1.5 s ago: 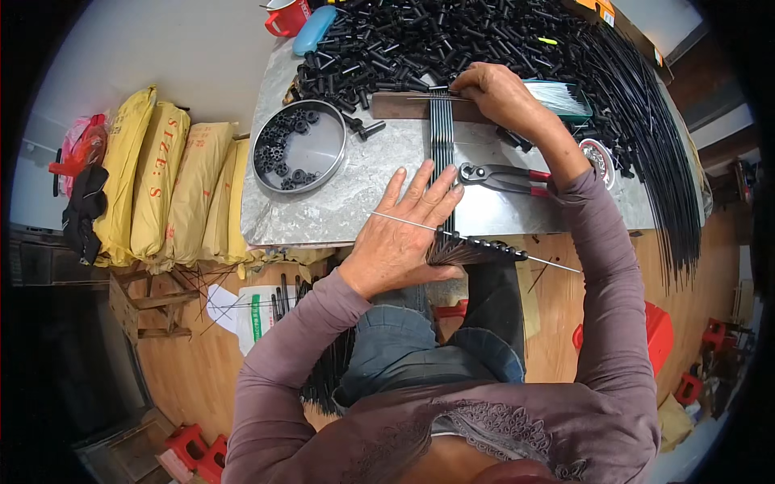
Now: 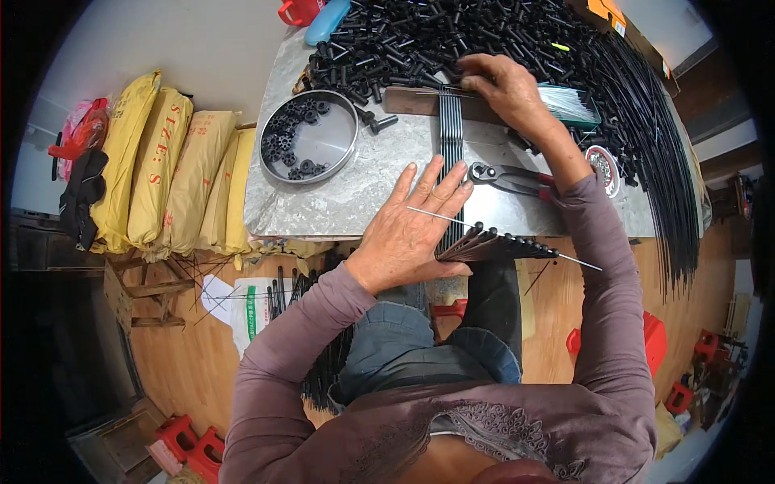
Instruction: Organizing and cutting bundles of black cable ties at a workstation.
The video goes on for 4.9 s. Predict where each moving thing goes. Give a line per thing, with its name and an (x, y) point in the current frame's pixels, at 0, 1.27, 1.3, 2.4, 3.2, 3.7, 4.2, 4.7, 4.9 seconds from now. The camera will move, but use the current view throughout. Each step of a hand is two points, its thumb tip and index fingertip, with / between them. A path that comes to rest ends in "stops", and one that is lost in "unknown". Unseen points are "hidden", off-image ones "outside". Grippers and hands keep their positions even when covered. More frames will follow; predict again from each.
bundle of thin black ribs: (452, 194) (451, 193) (451, 193) (441, 300) (525, 240) (433, 251) (488, 328) (485, 335) (482, 363)
left hand: (460, 270)/(470, 186) (460, 269)/(472, 187) (460, 269)/(471, 187) (388, 325)/(389, 311) (507, 283)/(504, 287) (459, 305)/(466, 303) (508, 310)/(511, 307) (505, 293)/(511, 295) (511, 303)/(514, 279)
right hand: (472, 81)/(465, 71) (469, 84)/(467, 80) (466, 83)/(462, 79) (466, 333)/(470, 333) (456, 375)/(448, 342) (427, 343)/(433, 335) (479, 349)/(470, 330) (635, 414)/(588, 413) (543, 294)/(540, 273)

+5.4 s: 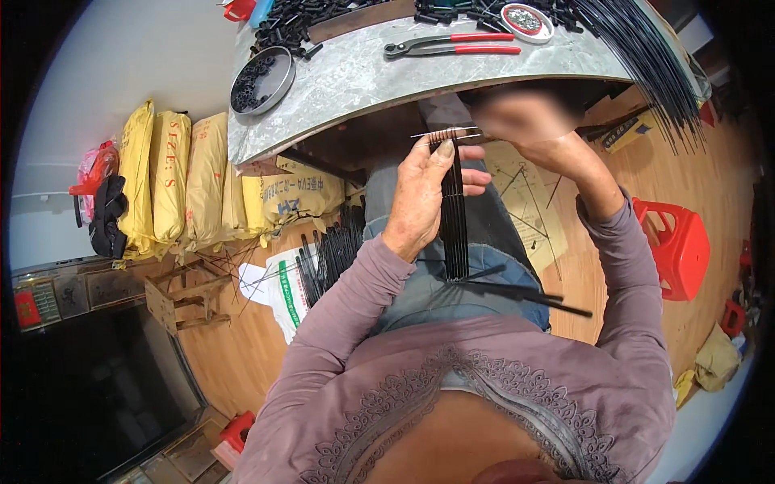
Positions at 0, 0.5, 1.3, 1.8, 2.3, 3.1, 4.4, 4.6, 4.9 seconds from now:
bundle of thin black ribs: (454, 218) (457, 217) (457, 178) (469, 175) (459, 177) (461, 194) (454, 225) stops
black plastic flanged tube: hidden hidden hidden hidden outside outside (372, 138) (369, 142) (380, 145)
left hand: (448, 141)/(461, 135) (455, 161)/(472, 136) outside outside outside outside (418, 139)/(410, 128) (412, 143)/(405, 132) (419, 151)/(411, 138)
right hand: (492, 127)/(493, 124) (457, 198)/(443, 194) (452, 147)/(438, 152) (463, 145)/(450, 151) (454, 142)/(441, 152) (456, 157)/(443, 160) (436, 169)/(428, 172) stops

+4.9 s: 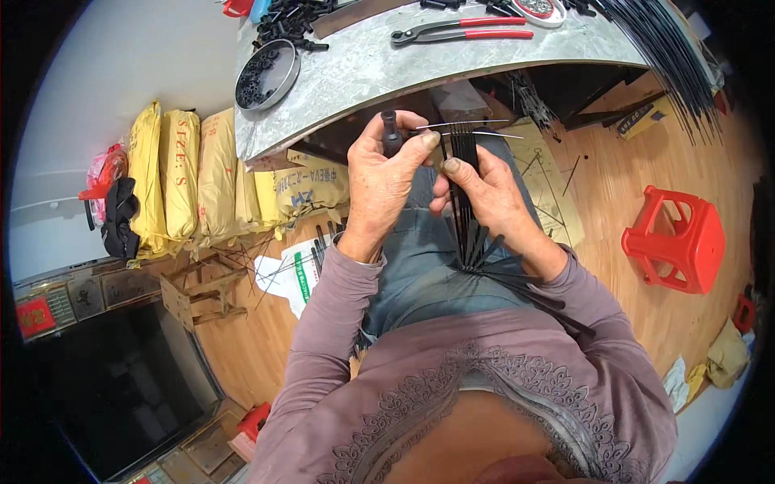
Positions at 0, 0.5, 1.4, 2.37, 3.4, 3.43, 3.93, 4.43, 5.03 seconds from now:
black plastic flanged tube: (391, 133) (368, 146) (372, 145) (373, 144) (391, 155) (388, 155) (389, 140) (388, 148) (392, 114)
left hand: (432, 138)/(423, 124) (414, 151)/(407, 136) (418, 146)/(409, 133) (419, 150)/(411, 132) (414, 146)/(409, 130) (410, 147)/(406, 130) (420, 136)/(414, 136) (399, 128)/(411, 119) (421, 112)/(422, 99)
right hand: (448, 158)/(437, 163) (438, 170)/(428, 175) (443, 168)/(431, 172) stops

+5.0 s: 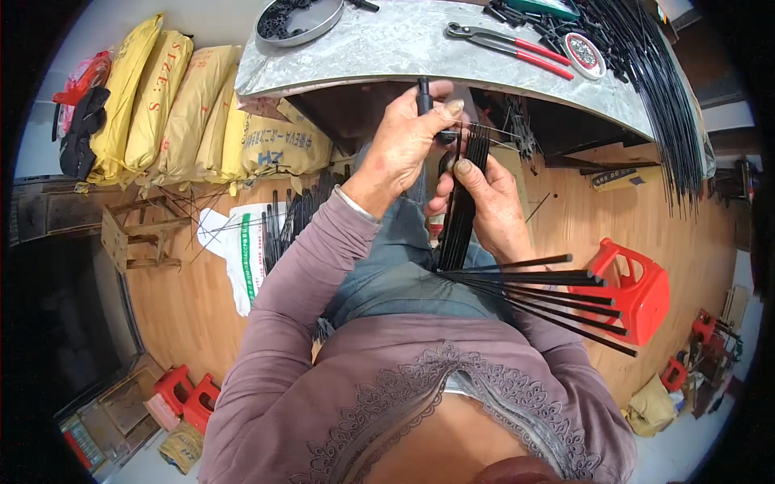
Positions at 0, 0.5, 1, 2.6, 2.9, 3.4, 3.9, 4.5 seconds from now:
black plastic flanged tube: (424, 97) (429, 135) (417, 114) (406, 101) (406, 100) (409, 99) (408, 125) (412, 125)
black plastic flanged tube: (446, 133) (443, 137) (444, 132) (447, 129) (447, 129) (447, 134) (455, 115) (450, 113)
left hand: (458, 105)/(456, 93) (452, 143)/(463, 141) (443, 104)/(453, 116) (449, 106)/(449, 93) (448, 106)/(449, 94) (455, 108)/(453, 98) (448, 132)/(444, 123) (454, 139)/(453, 127)
right hand: (461, 159)/(450, 160) (464, 162)/(451, 161) (457, 166)/(444, 167) (459, 163)/(448, 169) (459, 162)/(449, 168) (453, 164)/(447, 162) (458, 164)/(449, 153) (447, 168)/(442, 176)

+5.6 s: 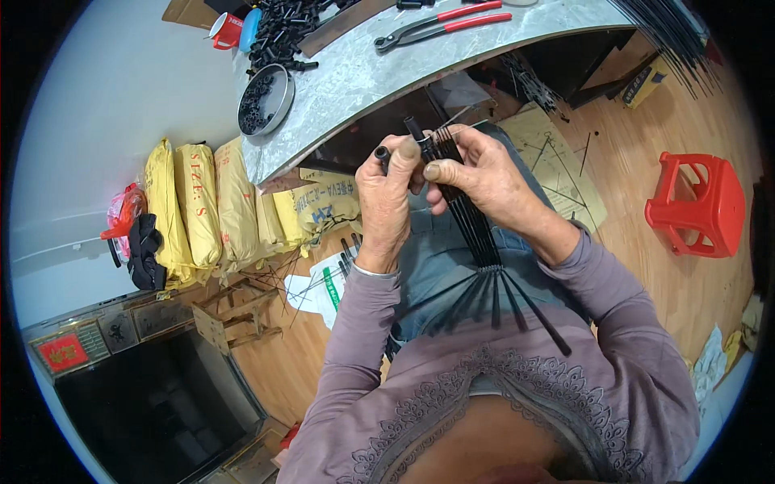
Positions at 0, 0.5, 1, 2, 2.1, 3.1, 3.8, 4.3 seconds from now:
bundle of thin black ribs: (469, 212) (468, 212) (468, 213) (466, 205) (465, 205) (471, 207) (451, 187) (443, 191)
black plastic flanged tube: (383, 157) (394, 91) (397, 93) (396, 96) (395, 96) (414, 89) (423, 64) (395, 79)
black plastic flanged tube: (417, 131) (419, 124) (423, 126) (416, 120) (415, 120) (429, 118) (433, 94) (409, 109)
left hand: (407, 142)/(420, 140) (404, 91)/(424, 86) (414, 99)/(417, 82) (433, 140)/(423, 123) (431, 140)/(421, 123) (433, 148)/(434, 117) (443, 132)/(424, 113) (420, 122)/(403, 108)
right hand: (427, 170)/(422, 154) (429, 160)/(424, 142) (434, 157)/(433, 153) (432, 151)/(422, 149) (431, 153)/(424, 150) (446, 155)/(428, 150) (435, 128)/(430, 116) (429, 144)/(438, 139)

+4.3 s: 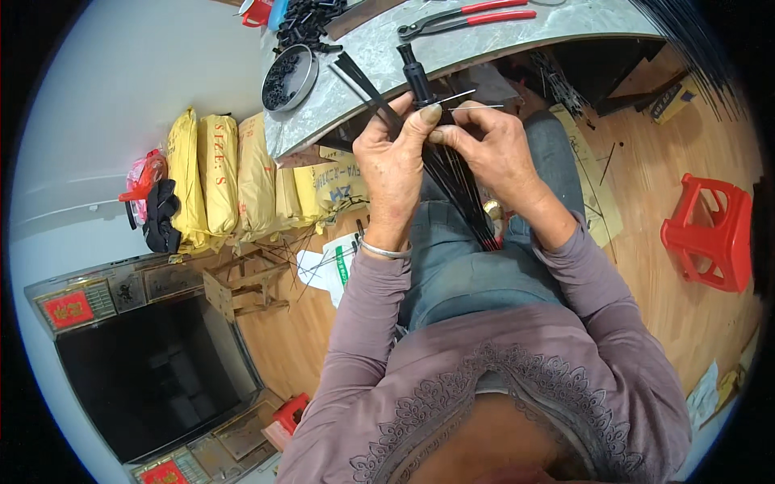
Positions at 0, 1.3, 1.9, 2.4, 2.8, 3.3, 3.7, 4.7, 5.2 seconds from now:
bundle of thin black ribs: (451, 179) (458, 182) (457, 181) (452, 176) (455, 177) (469, 176) (455, 173) (434, 190) (441, 196)
red-handled cutting pliers: (464, 18) (464, 18) (464, 18) (464, 18) (464, 18) (464, 18) (460, 16) (507, 197) (490, 191)
black plastic flanged tube: (412, 65) (417, 73) (415, 68) (404, 63) (409, 66) (433, 56) (410, 76) (383, 85) (391, 80)
black plastic flanged tube: (424, 96) (434, 107) (430, 100) (418, 91) (422, 93) (445, 86) (422, 103) (396, 109) (402, 103)
left hand: (432, 109)/(417, 94) (432, 120)/(432, 100) (415, 102)/(454, 101) (405, 92)/(441, 95) (409, 98)/(449, 102) (424, 94)/(459, 98) (423, 111)/(450, 105) (372, 119)/(426, 122) (395, 112)/(432, 122)
right hand: (441, 131)/(451, 128) (441, 142)/(467, 140) (434, 141)/(445, 128) (424, 123)/(436, 101) (447, 108)/(453, 114) (470, 83)/(468, 98) (498, 27)/(508, 27) (518, 214)/(518, 207) (489, 219)/(495, 212)

